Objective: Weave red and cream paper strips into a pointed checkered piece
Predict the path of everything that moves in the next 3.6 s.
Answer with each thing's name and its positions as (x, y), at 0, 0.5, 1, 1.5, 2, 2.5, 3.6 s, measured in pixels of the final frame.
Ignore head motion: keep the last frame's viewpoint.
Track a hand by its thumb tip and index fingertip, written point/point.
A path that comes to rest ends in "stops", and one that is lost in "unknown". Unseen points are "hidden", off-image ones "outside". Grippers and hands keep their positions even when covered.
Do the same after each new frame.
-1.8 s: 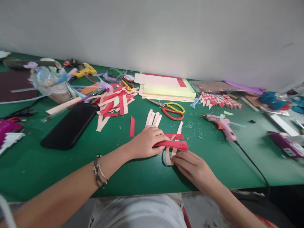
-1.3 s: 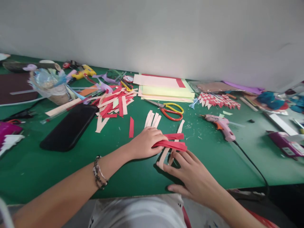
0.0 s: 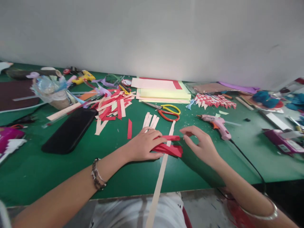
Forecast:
long cream paper strip: (161, 175) (161, 170) (162, 170) (161, 169) (157, 166) (153, 158) (134, 154)
red and cream paper weave: (162, 144) (158, 142) (158, 142) (157, 141) (150, 137) (148, 138) (140, 134)
left hand: (163, 154)/(167, 142) (162, 149)/(156, 126) (166, 160)/(156, 130) (164, 158)/(154, 128) (156, 156)/(147, 129) (151, 156)/(146, 129) (137, 144)/(138, 121)
right hand: (186, 136)/(180, 133) (169, 132)/(165, 126) (170, 132)/(166, 126) (169, 131)/(169, 134) (158, 124)/(162, 127) (154, 126)/(159, 128) (145, 117)/(147, 118)

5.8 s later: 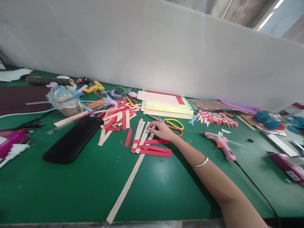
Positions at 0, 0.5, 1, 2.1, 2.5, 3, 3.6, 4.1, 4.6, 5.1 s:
long cream paper strip: (135, 170) (135, 170) (135, 170) (137, 168) (138, 165) (137, 160) (140, 158) stops
right hand: (148, 129)/(147, 131) (149, 134)/(147, 132) (152, 133)/(148, 132) (149, 129)/(149, 121) (150, 126)/(149, 118) (124, 220)/(126, 177) (135, 179)/(135, 182) (138, 179)/(138, 182) (138, 178)/(137, 180) (138, 178)/(137, 179)

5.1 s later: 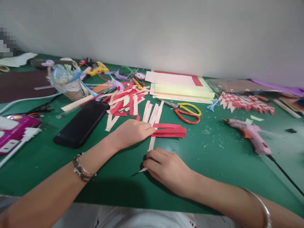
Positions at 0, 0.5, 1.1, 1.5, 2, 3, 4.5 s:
long cream paper strip: (152, 144) (153, 143) (153, 142) (152, 143) (152, 146) (153, 145) (158, 151)
left hand: (150, 130)/(148, 133) (150, 131)/(147, 132) (147, 130)/(145, 131) (146, 129)/(145, 130) (149, 133)/(155, 126) (145, 126)/(147, 127) (150, 124)/(147, 131)
right hand: (147, 166)/(146, 167) (156, 153)/(151, 154) (162, 138)/(160, 140) (159, 148)/(160, 150) (155, 161)/(152, 161) (151, 171)/(147, 166) (158, 153)/(152, 147)

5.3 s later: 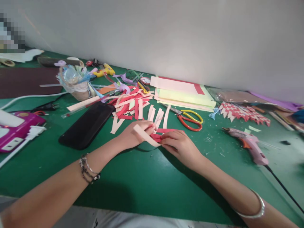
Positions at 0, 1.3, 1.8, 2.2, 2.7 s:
long cream paper strip: (156, 143) (167, 135) (167, 132) (167, 128) (168, 126)
left hand: (155, 127)/(155, 133) (157, 138)/(157, 138) (154, 136)/(154, 138) (155, 135)/(163, 137) (165, 132)/(166, 131)
right hand: (162, 144)/(160, 146) (167, 138)/(166, 141) (166, 138)/(168, 141) (165, 138)/(167, 139) (165, 138)/(166, 139)

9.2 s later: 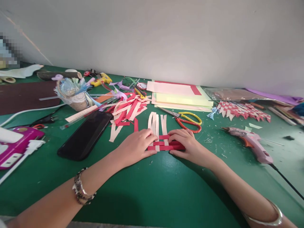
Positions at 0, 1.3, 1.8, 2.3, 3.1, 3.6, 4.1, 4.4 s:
long cream paper strip: (165, 132) (163, 130) (163, 130) (163, 124) (162, 122) (163, 122) (165, 138) (165, 138)
red and cream paper weave: (161, 142) (160, 141) (159, 142) (156, 142) (155, 141) (155, 141) (160, 139) (160, 139)
left hand: (156, 151)/(158, 141) (156, 151)/(158, 135) (157, 151)/(158, 134) (147, 152)/(152, 139) (143, 150)/(147, 135) (146, 149)/(150, 131) (144, 150)/(148, 131) (151, 145)/(149, 130)
right hand: (170, 150)/(168, 144) (168, 155)/(161, 134) (167, 156)/(161, 135) (159, 154)/(152, 135) (154, 149)/(150, 134) (153, 151)/(148, 134) (151, 119)/(149, 117) (149, 121)/(150, 118)

